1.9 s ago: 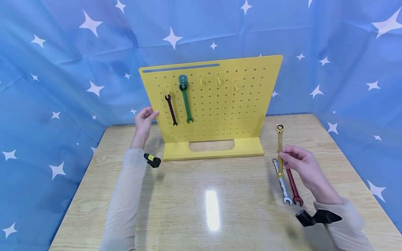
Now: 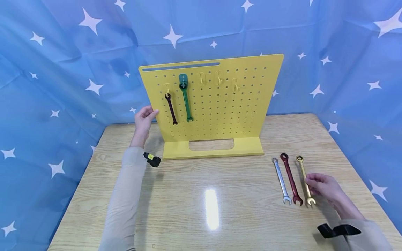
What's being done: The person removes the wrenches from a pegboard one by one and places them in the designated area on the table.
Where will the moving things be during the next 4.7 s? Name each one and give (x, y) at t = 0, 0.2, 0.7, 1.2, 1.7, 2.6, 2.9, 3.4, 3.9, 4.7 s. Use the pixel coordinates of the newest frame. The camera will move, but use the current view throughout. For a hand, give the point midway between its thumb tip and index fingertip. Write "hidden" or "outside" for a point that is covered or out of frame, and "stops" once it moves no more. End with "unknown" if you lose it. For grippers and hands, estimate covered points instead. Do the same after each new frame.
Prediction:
right hand: (310, 182) (311, 181) (309, 180) (309, 181) (308, 181) (303, 169) (295, 161) (280, 148) (263, 140) (231, 129)

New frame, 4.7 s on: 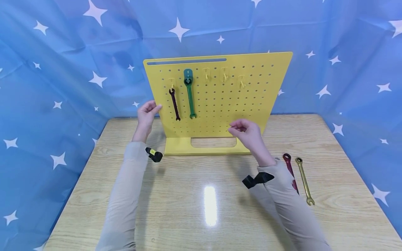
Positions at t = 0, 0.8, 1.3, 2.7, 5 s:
teal wrench: (190, 98) (190, 98) (190, 98) (189, 105) (213, 121)
right hand: (235, 128) (209, 111) (198, 101) (193, 107) (217, 122)

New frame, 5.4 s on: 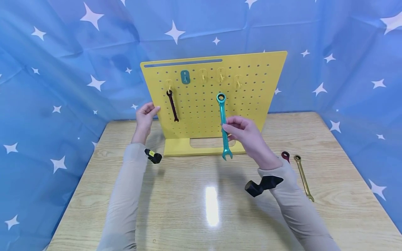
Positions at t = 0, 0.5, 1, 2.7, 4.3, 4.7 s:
teal wrench: (224, 126) (239, 130) (254, 135) (306, 161) hidden (315, 178)
right hand: (228, 126) (243, 130) (258, 135) (311, 160) unknown

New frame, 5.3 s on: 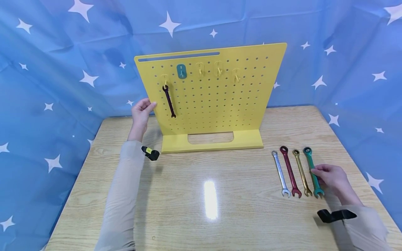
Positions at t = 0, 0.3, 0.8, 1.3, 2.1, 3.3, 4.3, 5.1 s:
right hand: (318, 171) (318, 171) (319, 172) (319, 172) (319, 171) (297, 149) (272, 138) (253, 132)

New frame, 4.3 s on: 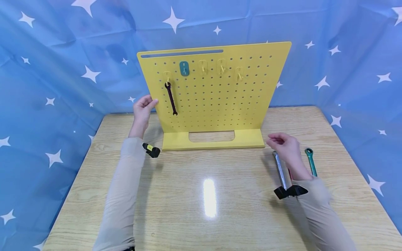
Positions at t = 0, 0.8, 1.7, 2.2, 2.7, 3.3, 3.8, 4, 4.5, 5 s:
right hand: (274, 138) (255, 131) (240, 125) (231, 123) (221, 119) (206, 115) (192, 109) (187, 106) (178, 101) (174, 100)

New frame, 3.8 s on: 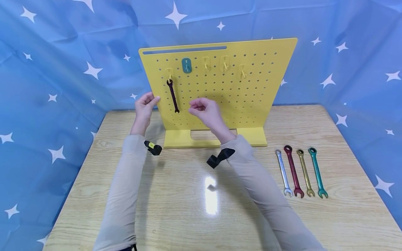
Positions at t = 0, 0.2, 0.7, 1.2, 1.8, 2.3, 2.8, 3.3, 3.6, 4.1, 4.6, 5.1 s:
purple wrench: (173, 96) (173, 96) (173, 96) (172, 96) (172, 99) (171, 104) (169, 102) (173, 104) (180, 108) (192, 113) (208, 117) (222, 123)
right hand: (194, 107) (189, 104) (180, 99) (176, 98) (175, 100) (174, 103) (172, 99) (176, 102) (182, 106) (195, 111) (211, 116) (226, 121)

